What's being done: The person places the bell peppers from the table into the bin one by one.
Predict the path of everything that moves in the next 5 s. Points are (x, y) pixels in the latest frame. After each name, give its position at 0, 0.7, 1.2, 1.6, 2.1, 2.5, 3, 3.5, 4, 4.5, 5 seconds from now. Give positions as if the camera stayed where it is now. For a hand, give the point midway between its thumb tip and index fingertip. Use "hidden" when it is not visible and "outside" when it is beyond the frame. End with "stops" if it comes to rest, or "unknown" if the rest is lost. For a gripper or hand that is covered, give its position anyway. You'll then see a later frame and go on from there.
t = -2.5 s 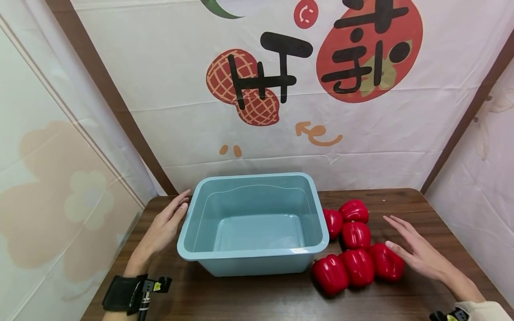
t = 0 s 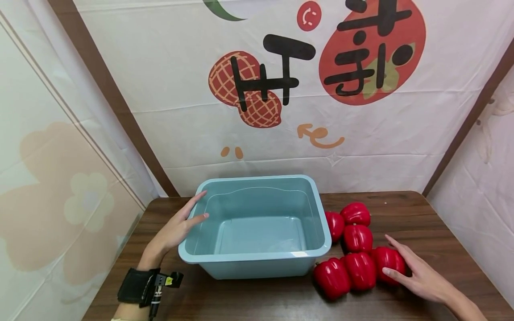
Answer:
red bell pepper: (390, 265) (389, 265) (389, 265) (390, 265) (394, 258) (399, 249) (397, 243) (393, 238) (392, 233) (389, 225) (383, 219)
right hand: (374, 251) (371, 253) (370, 253) (369, 253) (375, 243) (381, 234) (379, 229) (374, 224) (373, 219) (370, 212) (365, 207)

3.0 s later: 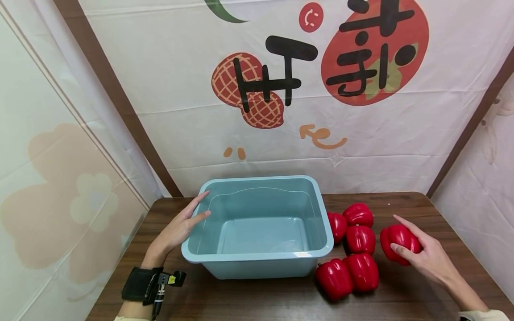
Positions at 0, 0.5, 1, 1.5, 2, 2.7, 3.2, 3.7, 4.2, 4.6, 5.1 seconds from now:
red bell pepper: (400, 243) (396, 239) (395, 234) (391, 226) (386, 219) (375, 212) (368, 209) (357, 205) (348, 198) (339, 195) (327, 194)
left hand: (199, 201) (199, 202) (199, 201) (198, 202) (198, 201) (198, 198) (203, 189) stops
right hand: (382, 229) (377, 224) (376, 219) (372, 213) (367, 208) (356, 201) (349, 199) (338, 196) (330, 190) (322, 187) (309, 187)

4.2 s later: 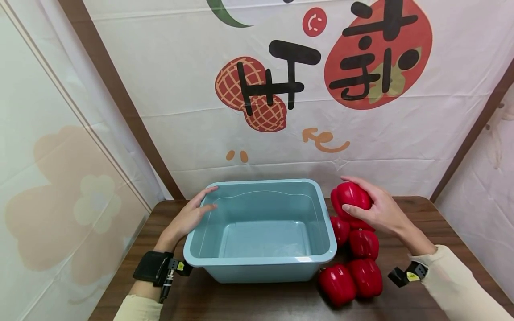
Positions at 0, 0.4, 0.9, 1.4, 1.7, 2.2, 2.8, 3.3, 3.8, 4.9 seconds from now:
red bell pepper: (351, 202) (342, 199) (330, 198) (321, 200) (316, 202) (308, 207) (304, 214) (301, 217) (298, 220) (294, 228)
right hand: (333, 193) (325, 191) (312, 190) (303, 192) (298, 195) (289, 202) (284, 209) (282, 213) (279, 216) (273, 225)

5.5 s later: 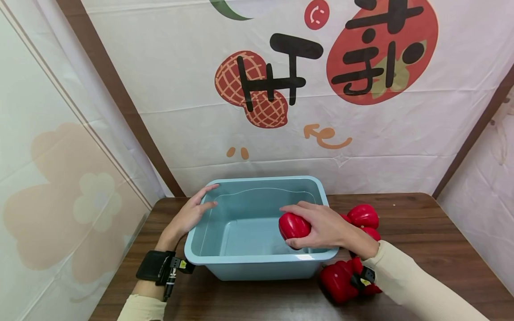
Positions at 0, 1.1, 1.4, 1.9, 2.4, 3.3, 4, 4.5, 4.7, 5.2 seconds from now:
red bell pepper: (296, 229) (294, 232) (248, 232) stops
right hand: (274, 227) (273, 231) (272, 228) (272, 225) (274, 223) (284, 212) (308, 209) (330, 210) (337, 213) (346, 215)

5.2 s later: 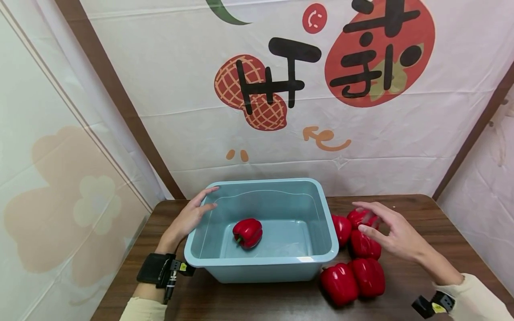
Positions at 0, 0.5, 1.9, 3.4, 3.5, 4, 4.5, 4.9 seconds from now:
red bell pepper: (365, 244) (365, 244) (365, 244) (362, 237) (363, 237) (364, 236) (367, 235) (368, 234)
right hand: (346, 217) (351, 225) (352, 232) (345, 235) (345, 235) (346, 234) (349, 232) (351, 231)

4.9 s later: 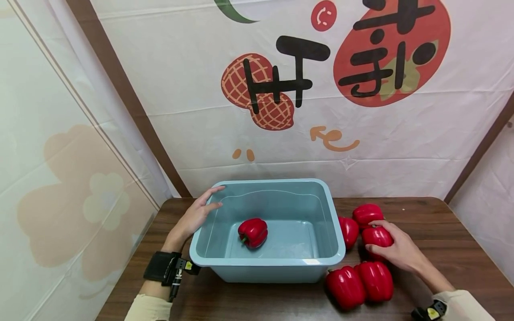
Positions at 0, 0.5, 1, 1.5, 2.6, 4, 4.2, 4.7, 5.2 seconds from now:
red bell pepper: (377, 241) (376, 240) (377, 237) (377, 235) (379, 228) (372, 218) (371, 218) (367, 213) (362, 211)
right hand: (358, 233) (357, 233) (357, 229) (357, 226) (357, 217) (351, 209) (350, 208) (347, 205) (342, 203)

